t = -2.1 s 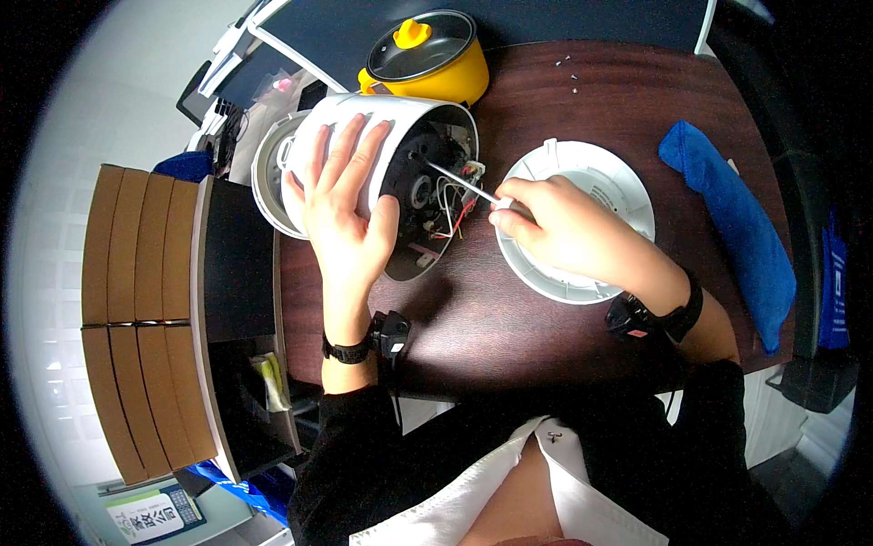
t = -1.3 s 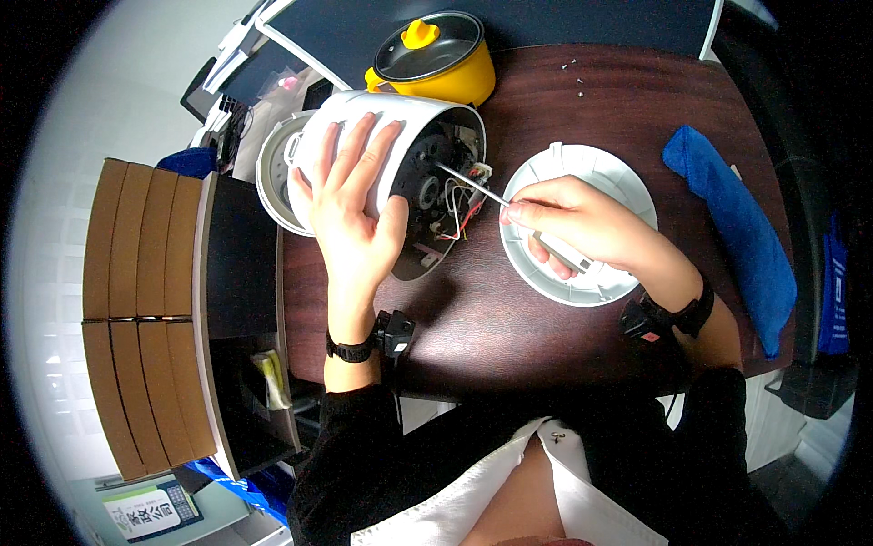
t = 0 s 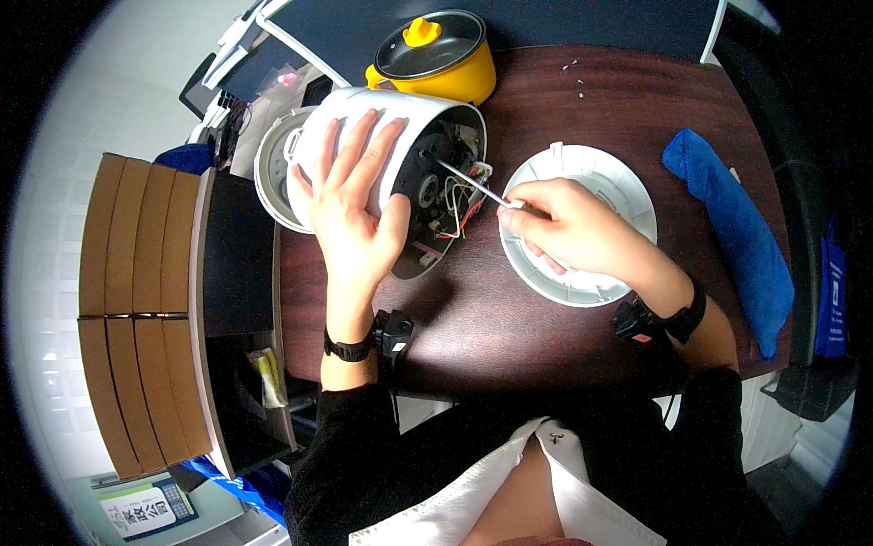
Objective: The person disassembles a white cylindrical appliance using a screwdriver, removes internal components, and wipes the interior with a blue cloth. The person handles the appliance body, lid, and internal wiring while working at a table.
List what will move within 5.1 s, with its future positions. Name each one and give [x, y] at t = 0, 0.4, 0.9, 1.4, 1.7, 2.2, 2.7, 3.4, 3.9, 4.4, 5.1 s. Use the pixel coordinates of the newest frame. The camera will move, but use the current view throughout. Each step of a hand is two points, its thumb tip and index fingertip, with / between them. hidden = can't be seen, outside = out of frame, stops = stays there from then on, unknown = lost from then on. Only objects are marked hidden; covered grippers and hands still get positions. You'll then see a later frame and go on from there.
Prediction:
grey and white screwdriver: [517, 209] [533, 161] [519, 209] [519, 208] [517, 210] [519, 172] [529, 194] [516, 217] [516, 216] [519, 215] [523, 173]
right hand: [508, 221]/[514, 236] [544, 169]/[536, 156] [513, 216]/[521, 234] [512, 211]/[516, 230] [507, 217]/[511, 233] [536, 188]/[519, 161] [527, 197]/[520, 202] [513, 207]/[499, 229] [512, 208]/[502, 228] [515, 209]/[506, 227] [533, 196]/[524, 170]

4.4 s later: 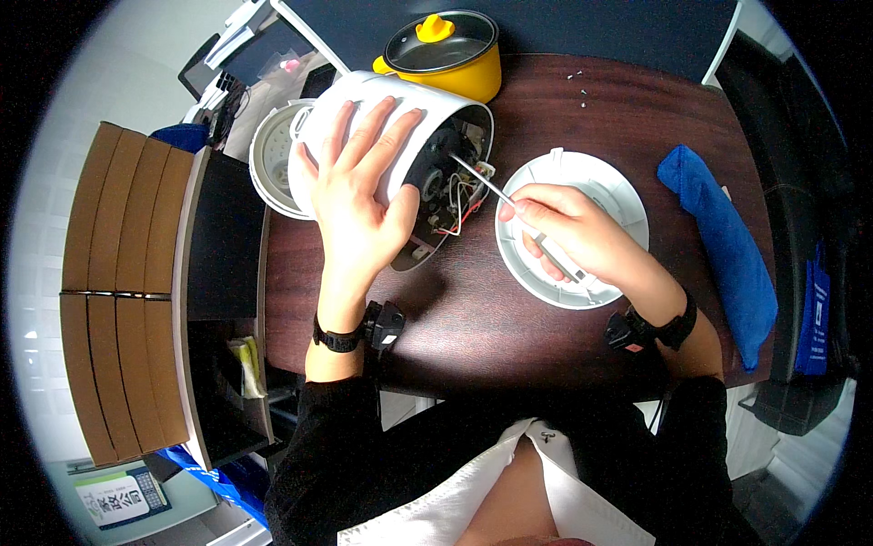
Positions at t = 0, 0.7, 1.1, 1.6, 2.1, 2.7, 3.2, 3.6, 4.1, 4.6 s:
grey and white screwdriver: [521, 214] [527, 173] [551, 186] [598, 209] hidden hidden hidden hidden [588, 215] [588, 215]
right hand: [517, 208]/[506, 225] [534, 197]/[527, 171] [557, 202]/[551, 190] [601, 217]/[602, 204] [450, 147]/[459, 153] [443, 148]/[446, 139] [437, 151]/[445, 141] [439, 147]/[448, 147] [438, 155]/[452, 140] [439, 158]/[457, 151]

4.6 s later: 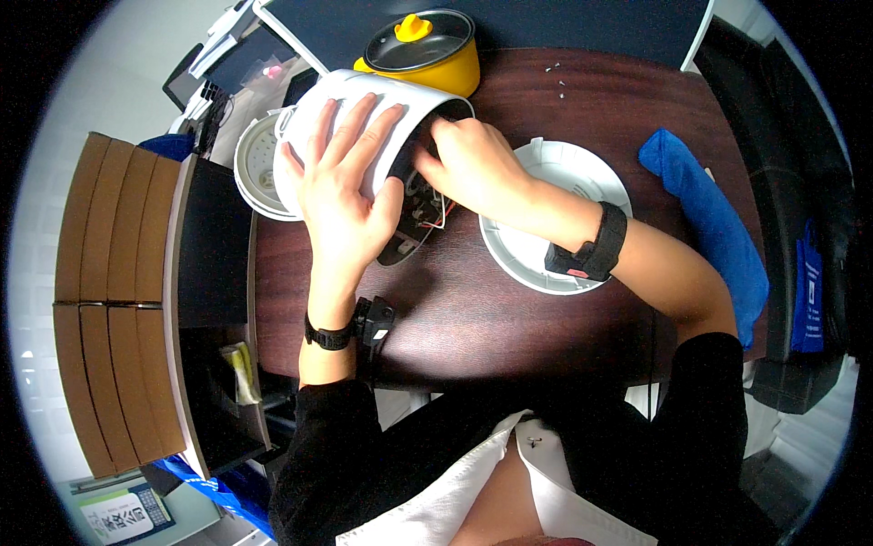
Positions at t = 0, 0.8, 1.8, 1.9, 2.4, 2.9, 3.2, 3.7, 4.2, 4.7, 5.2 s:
white rice cooker body: hidden [363, 164] [393, 153] [397, 154] [401, 155] [384, 159] [381, 166] [378, 169] [376, 153] stops
grey and white screwdriver: [562, 209] [562, 209] [562, 209] [562, 209] [562, 209] [562, 209] [562, 209] [579, 201] [549, 219] [475, 249] [476, 246]
small metal nut: hidden [507, 157] [646, 283] [615, 291] [604, 298] [649, 225] hidden hidden hidden hidden [647, 223]
right hand: [420, 153]/[437, 146] [515, 166]/[525, 161] [698, 238]/[698, 240] [696, 252]/[699, 253] [606, 307]/[622, 299] [655, 227]/[664, 231] [634, 204]/[642, 201] [590, 221]/[595, 202] [562, 235]/[555, 250] [486, 244]/[476, 278] [490, 236]/[477, 278]

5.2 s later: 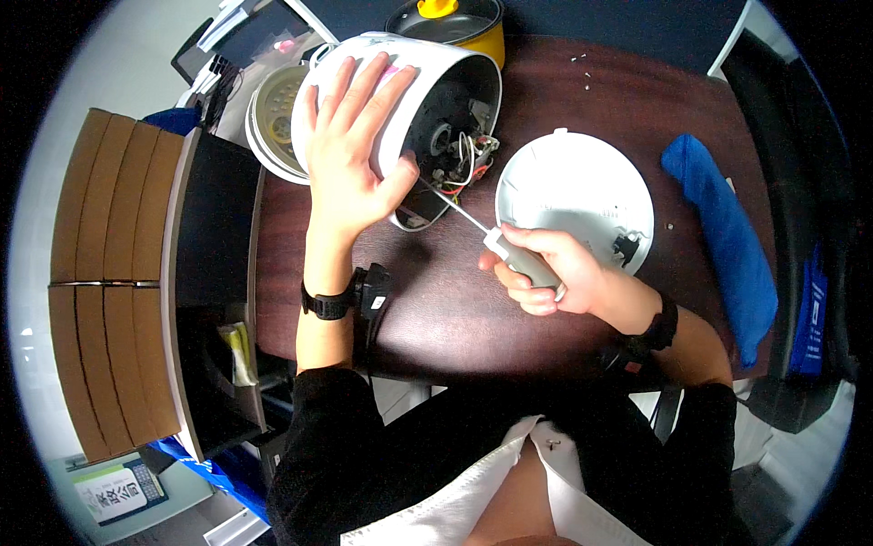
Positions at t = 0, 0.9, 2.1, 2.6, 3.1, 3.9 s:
grey and white screwdriver: [491, 236] [464, 245] [477, 236] [477, 238] [478, 237] [470, 245]
right hand: [506, 227]/[491, 270] [461, 237]/[480, 283] [481, 256]/[501, 237] [482, 258]/[505, 244] [483, 251]/[494, 245] [470, 257]/[484, 265]

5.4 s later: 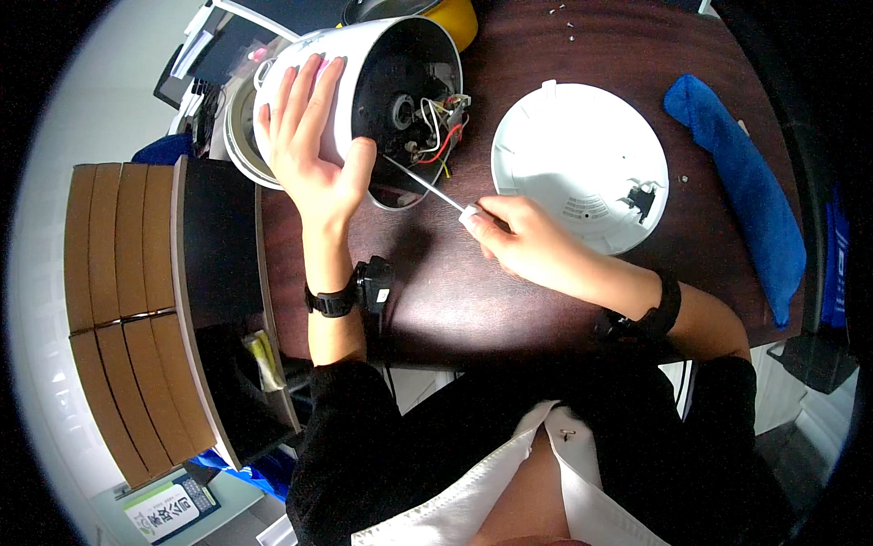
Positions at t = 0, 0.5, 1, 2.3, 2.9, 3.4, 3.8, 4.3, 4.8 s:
grey and white screwdriver: [467, 214] [474, 193] [470, 198] [465, 198] [473, 178] [465, 201] [472, 191] stops
right hand: [465, 222]/[488, 239] [476, 201]/[494, 211] [467, 205]/[492, 221] [467, 204]/[484, 224] [476, 194]/[499, 186] [465, 201]/[475, 228] [468, 206]/[495, 206] [489, 190]/[498, 182] [478, 204]/[486, 186]

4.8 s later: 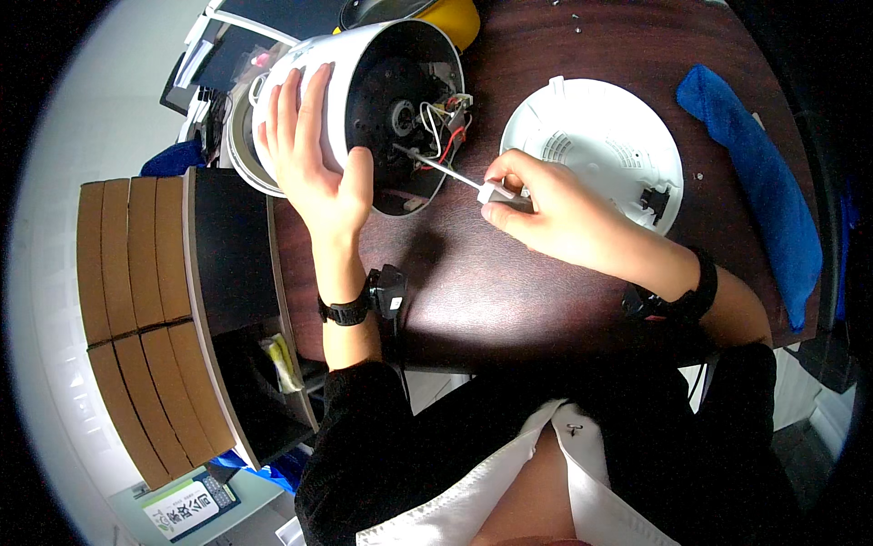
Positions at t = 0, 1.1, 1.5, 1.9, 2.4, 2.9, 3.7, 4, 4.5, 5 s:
grey and white screwdriver: [484, 191] [477, 205] [469, 203] [472, 198] [479, 199] [469, 206] [469, 222] [463, 227] stops
right hand: [488, 209]/[496, 190] [480, 222]/[484, 202] [466, 212]/[484, 230] [462, 208]/[487, 211] [469, 215]/[491, 206] [462, 209]/[474, 221] [464, 195]/[449, 239] [457, 192]/[430, 244] [447, 193]/[435, 239] [443, 202]/[443, 239]

